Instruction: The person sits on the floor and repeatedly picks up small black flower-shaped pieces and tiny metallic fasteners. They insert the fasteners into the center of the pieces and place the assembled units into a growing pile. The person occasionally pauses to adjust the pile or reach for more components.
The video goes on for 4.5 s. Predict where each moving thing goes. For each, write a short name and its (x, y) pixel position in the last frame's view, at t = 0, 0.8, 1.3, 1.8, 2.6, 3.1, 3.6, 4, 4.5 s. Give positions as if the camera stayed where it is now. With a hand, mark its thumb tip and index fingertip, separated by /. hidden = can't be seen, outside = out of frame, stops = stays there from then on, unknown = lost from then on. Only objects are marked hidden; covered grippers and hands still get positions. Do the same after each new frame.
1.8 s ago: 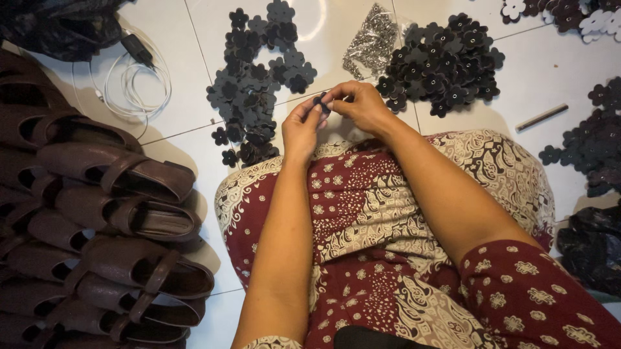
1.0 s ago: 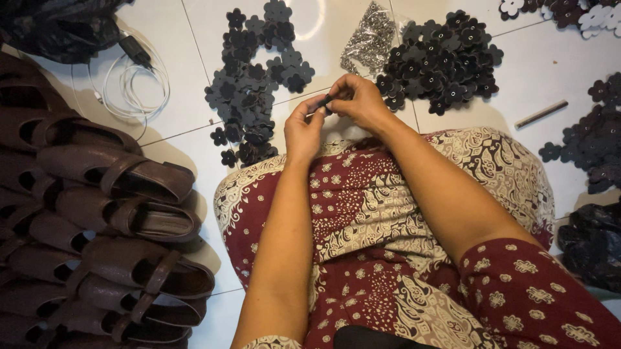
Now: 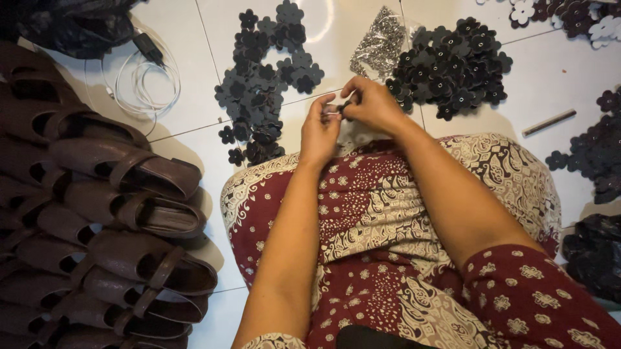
black flower piece: hidden (309, 99) (314, 104) (318, 103) (327, 101) (331, 101) (333, 100) stops
left hand: (336, 116)/(332, 97) (309, 109)/(302, 89) (318, 115)/(304, 98) (318, 109)/(311, 92) (321, 105)/(312, 91) (328, 105)/(317, 86) (330, 104)/(318, 84) (333, 107)/(320, 86) (331, 109)/(312, 85)
right hand: (347, 112)/(346, 98) (361, 95)/(361, 89) (358, 98)/(360, 96) (345, 107)/(344, 101) (340, 106)/(338, 101) (338, 105)/(337, 100) (340, 105)/(340, 99) (342, 108)/(342, 96) (341, 113)/(341, 100)

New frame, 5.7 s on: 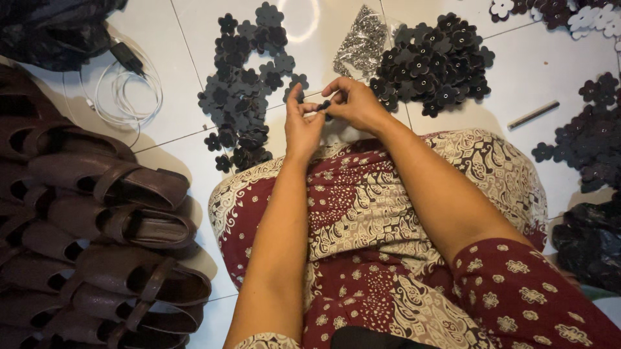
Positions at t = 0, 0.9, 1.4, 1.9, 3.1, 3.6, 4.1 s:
black flower piece: (325, 106) (385, 58) hidden hidden hidden hidden hidden
black flower piece: hidden (292, 95) (299, 114) (302, 106) (317, 100) stops
left hand: (321, 113)/(296, 85) (302, 110)/(296, 90) (307, 119)/(293, 103) (302, 105)/(297, 96) (316, 106)/(300, 84) stops
right hand: (329, 111)/(326, 96) (381, 65)/(384, 52) (356, 82)/(357, 76) (350, 87)/(353, 82) (323, 102)/(323, 98) stops

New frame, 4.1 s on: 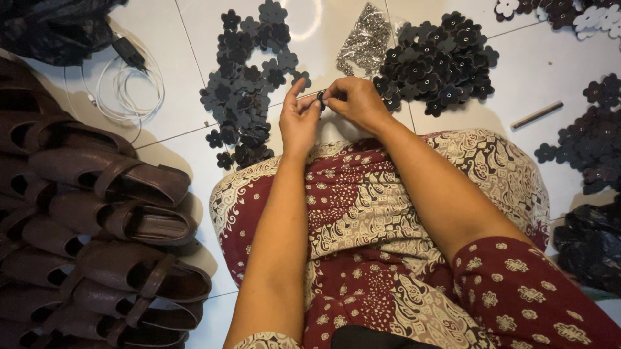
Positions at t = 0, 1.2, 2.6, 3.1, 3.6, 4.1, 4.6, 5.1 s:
black flower piece: (321, 99) (325, 106) (405, 42) hidden hidden hidden hidden hidden
black flower piece: hidden hidden (298, 110) (300, 111) (308, 113) (311, 110) (318, 102) (320, 102)
left hand: (317, 104)/(302, 80) (322, 108)/(306, 82) (298, 113)/(283, 100) (305, 117)/(289, 99) (314, 117)/(304, 110) (305, 100)/(313, 103) (313, 106)/(301, 87) (316, 104)/(303, 84)
right hand: (328, 102)/(328, 96) (332, 97)/(325, 83) (404, 59)/(404, 39) (344, 94)/(344, 88) (339, 99)/(340, 92) (332, 100)/(330, 97) (326, 106)/(324, 101) (326, 106)/(325, 100)

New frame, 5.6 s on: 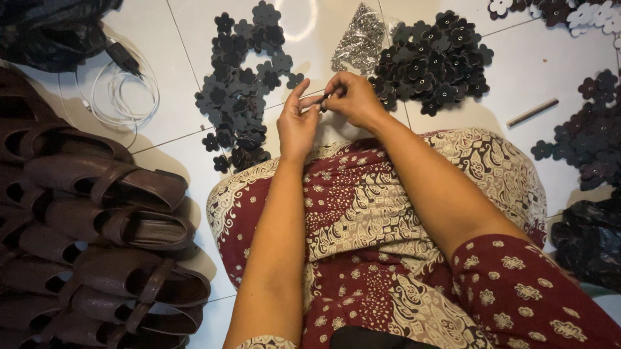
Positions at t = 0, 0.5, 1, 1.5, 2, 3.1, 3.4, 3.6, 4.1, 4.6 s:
pile of plain black flower pieces: (243, 84) (243, 84) (243, 84) (243, 84) (243, 84) (243, 84) (243, 84) (244, 86) (239, 77) (237, 70)
left hand: (316, 108)/(305, 81) (309, 104)/(293, 84) (319, 110)/(297, 83) (314, 110)/(291, 80) (316, 108)/(301, 77) (303, 139)/(296, 143) (257, 163)/(234, 166) (265, 169)/(242, 175) (264, 119)/(246, 135) (208, 145)/(201, 180)
right hand: (326, 103)/(328, 94) (323, 102)/(322, 100) (323, 103)/(325, 103) (321, 109)/(323, 106) (326, 101)/(328, 94) (331, 142)/(337, 138) (324, 139)/(337, 133) stops

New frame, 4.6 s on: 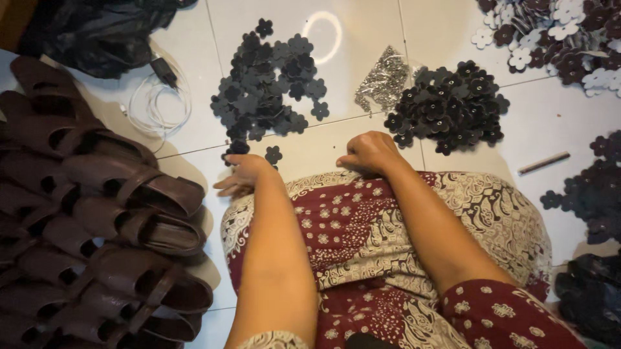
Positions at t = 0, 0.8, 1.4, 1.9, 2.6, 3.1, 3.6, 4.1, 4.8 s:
black flower piece: hidden hidden (271, 128) (269, 131) (291, 128) (320, 132) (331, 128) stops
left hand: (226, 155)/(215, 187) (259, 114)/(232, 135) (280, 132)/(264, 124) (278, 134)/(261, 124) (298, 125)/(297, 124) (314, 128)/(320, 118) (324, 130)/(329, 120) (327, 130)/(323, 110) (333, 133)/(332, 113)
right hand: (339, 164)/(353, 158) (341, 164)/(355, 160) (340, 160)/(352, 153) (348, 126)/(360, 124) (363, 118)/(367, 115) (343, 126)/(343, 123) (343, 131)/(343, 124) (343, 130)/(341, 125) (342, 136)/(339, 131)

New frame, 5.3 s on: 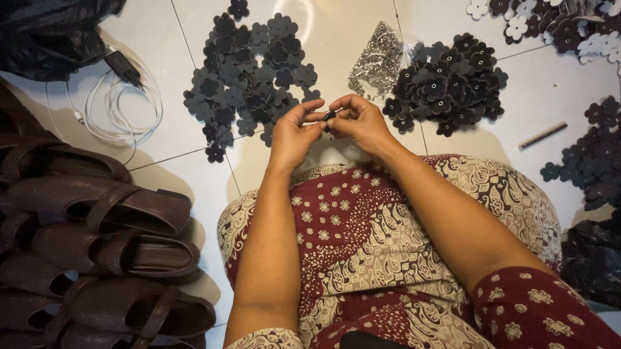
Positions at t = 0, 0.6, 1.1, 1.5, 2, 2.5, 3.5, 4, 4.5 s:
black flower piece: (328, 118) (324, 119) (328, 124) (325, 123) (324, 126) (360, 101) hidden hidden hidden
black flower piece: hidden hidden hidden hidden hidden hidden (292, 118) (300, 109) (332, 105)
left hand: (323, 125)/(321, 102) (318, 123)/(311, 98) (322, 127)/(313, 95) (320, 127)/(310, 97) (321, 133)/(323, 101) (309, 128)/(307, 108) (299, 125)/(290, 113) (309, 113)/(303, 103) (332, 110)/(314, 86)
right hand: (331, 122)/(332, 109) (328, 127)/(330, 111) (333, 125)/(336, 113) (331, 128)/(328, 111) (326, 129)/(327, 113) (361, 108)/(358, 91) (355, 106)/(357, 101) (352, 104)/(348, 98) (360, 113)/(358, 106)

